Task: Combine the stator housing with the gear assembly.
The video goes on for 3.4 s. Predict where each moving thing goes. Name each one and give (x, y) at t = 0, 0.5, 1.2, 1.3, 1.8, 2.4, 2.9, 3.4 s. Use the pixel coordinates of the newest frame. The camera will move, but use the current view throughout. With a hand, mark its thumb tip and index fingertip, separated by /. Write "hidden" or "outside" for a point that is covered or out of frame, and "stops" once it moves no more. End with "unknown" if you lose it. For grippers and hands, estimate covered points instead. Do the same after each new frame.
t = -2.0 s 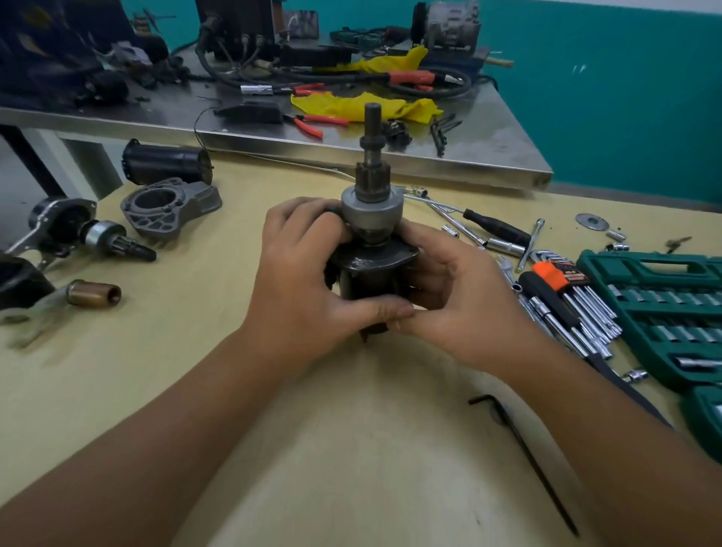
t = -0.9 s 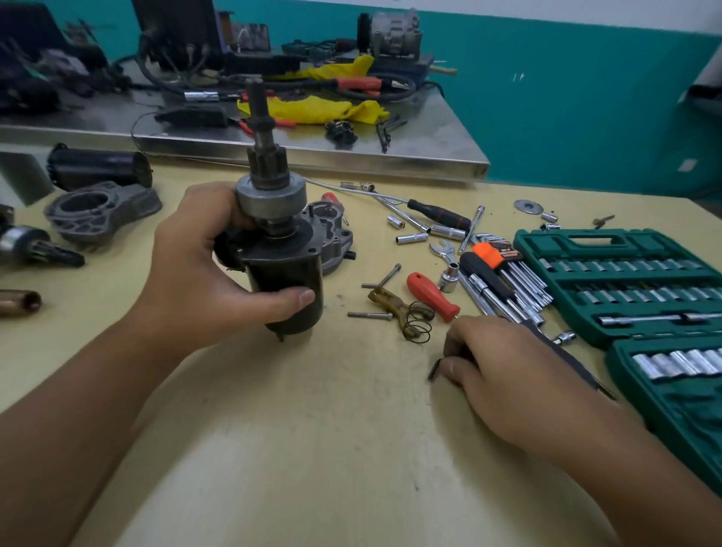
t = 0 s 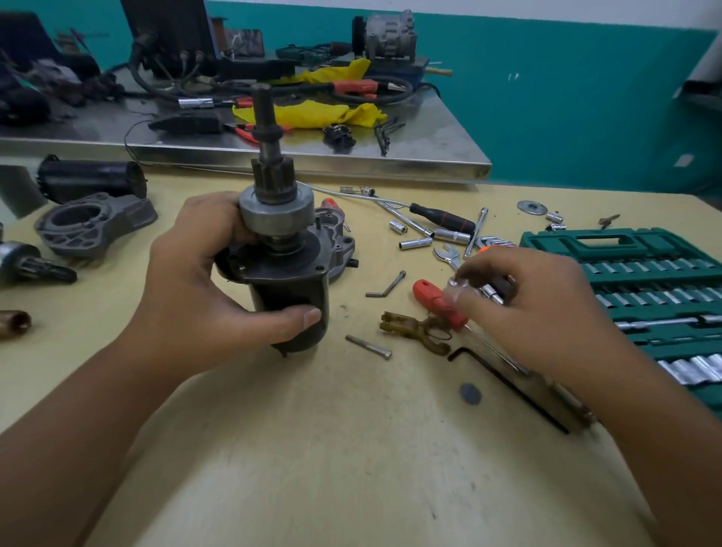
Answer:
black starter motor with pinion shaft and solenoid: (280, 254) (268, 244) (262, 257) (260, 255) (264, 243) (258, 243) (258, 236) (263, 243)
left hand: (308, 310)/(279, 221) (307, 292)/(263, 229) (279, 311)/(272, 206) (278, 311)/(274, 202) (284, 280)/(263, 228) (253, 289)/(241, 218) (258, 257)/(243, 173) (224, 244)/(253, 208)
right hand: (448, 285)/(451, 272) (462, 298)/(464, 283) (451, 283)/(455, 277) (399, 309)/(406, 279) (234, 305)/(245, 205) (262, 293)/(248, 212) (261, 292)/(252, 222) (267, 297)/(278, 216)

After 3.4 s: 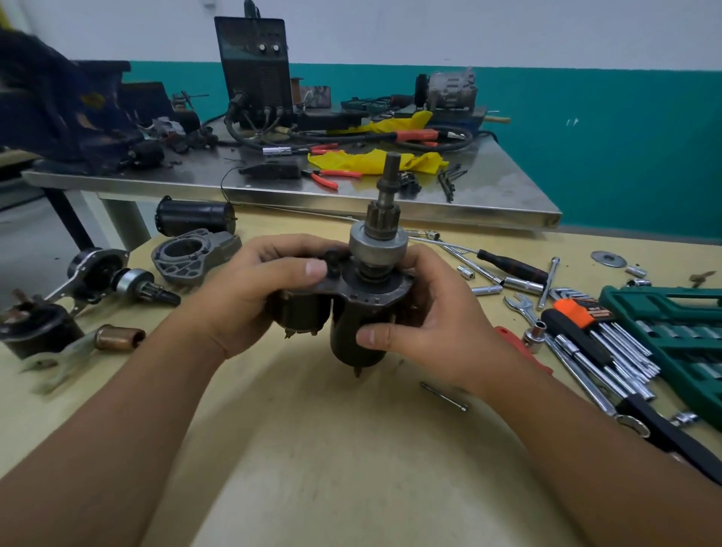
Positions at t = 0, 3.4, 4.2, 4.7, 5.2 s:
black starter motor with pinion shaft and solenoid: (359, 288) (358, 294) (364, 288) (335, 278) (318, 273)
silver cylindrical solenoid plunger: hidden outside (363, 274) (551, 385) (547, 401)
left hand: (330, 288)/(349, 255) (361, 252)/(376, 255) (347, 252)/(372, 270) (309, 246)/(328, 255) (279, 252)/(310, 268)
right hand: (361, 339)/(372, 263) (709, 294)/(714, 314) (368, 278)/(382, 243) (530, 377)/(524, 352) (479, 390)/(472, 379)

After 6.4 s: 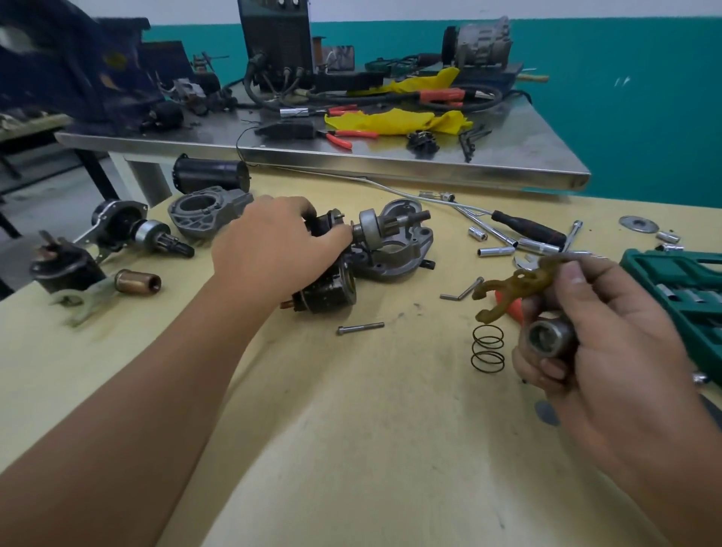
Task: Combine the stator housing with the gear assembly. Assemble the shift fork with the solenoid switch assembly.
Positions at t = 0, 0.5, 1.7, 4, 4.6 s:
black starter motor with pinion shaft and solenoid: (329, 250) (346, 242) stops
brown plastic shift fork: (519, 288) (446, 293) (453, 286) (446, 295) (456, 296)
silver cylindrical solenoid plunger: (552, 338) (535, 315) (512, 298) stops
left hand: (345, 217)/(313, 212) (459, 295)/(473, 295) (455, 287)/(467, 255) (452, 282)/(463, 286) (442, 281)/(469, 274)
right hand: (558, 267)/(538, 272) (503, 317)/(506, 287) (532, 305)/(515, 250) (517, 319)/(525, 294) (516, 311)/(522, 293)

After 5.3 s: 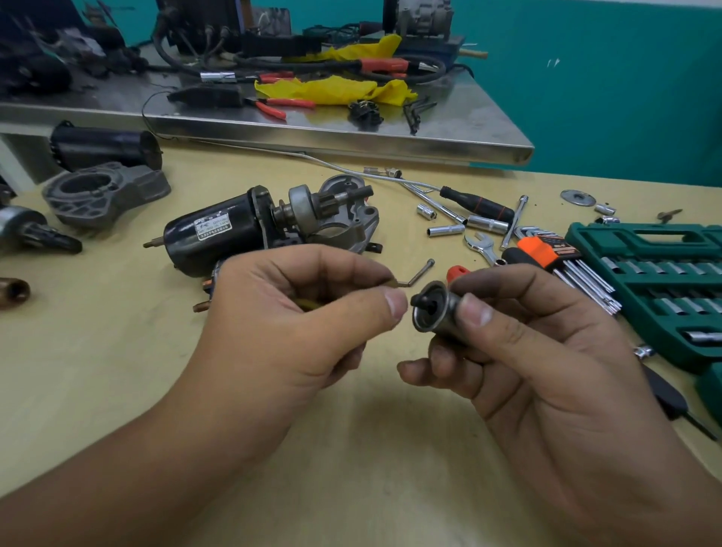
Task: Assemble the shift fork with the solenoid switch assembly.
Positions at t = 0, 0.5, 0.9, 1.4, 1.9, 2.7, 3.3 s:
brown plastic shift fork: (310, 303) (335, 321) (353, 334) (375, 349) (385, 338) (423, 322) (374, 308)
silver cylindrical solenoid plunger: (442, 311) (455, 315) (444, 328) (457, 363) (461, 365) (447, 335) (447, 323)
right hand: (464, 324)/(450, 304) (486, 311)/(489, 314) (455, 348)/(440, 286) (427, 377)/(419, 348) (453, 313)/(450, 353) (455, 317)/(441, 327) (464, 319)/(443, 316)

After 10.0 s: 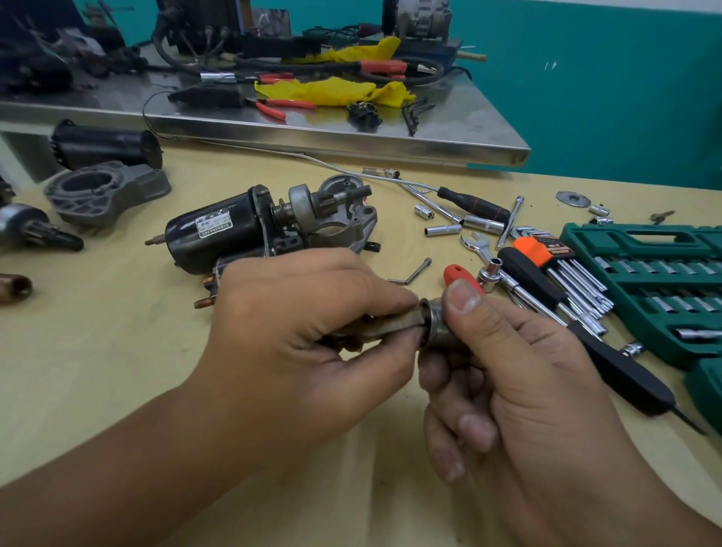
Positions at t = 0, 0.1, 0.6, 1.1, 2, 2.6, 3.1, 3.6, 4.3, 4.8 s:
black starter motor with pinion shaft and solenoid: (250, 226) (250, 226) (250, 226) (250, 226) (242, 215) (202, 197) (186, 185) (244, 247) (282, 319) (156, 331)
brown plastic shift fork: (378, 327) (385, 323) (361, 337) (366, 368) (451, 276) (382, 334) hidden hidden hidden hidden
silver cylindrical solenoid plunger: (442, 325) (448, 322) (430, 347) (427, 387) (433, 332) (445, 352) hidden hidden hidden hidden
left hand: (429, 353)/(407, 342) (415, 345)/(399, 330) (412, 370)/(395, 349) (424, 419)/(393, 364) (286, 243)/(279, 184) (229, 226)/(197, 171) (192, 164)/(199, 159) (294, 270)/(302, 196) (349, 363)/(310, 226) (238, 314)/(263, 230)
right hand: (438, 283)/(425, 346) (455, 282)/(427, 335) (420, 320)/(407, 344) (415, 328)/(387, 368) (442, 306)/(443, 303) (382, 369)/(404, 357) (233, 288)/(288, 156) (285, 383)/(309, 229) (333, 425)/(368, 253) (301, 478)/(297, 233)

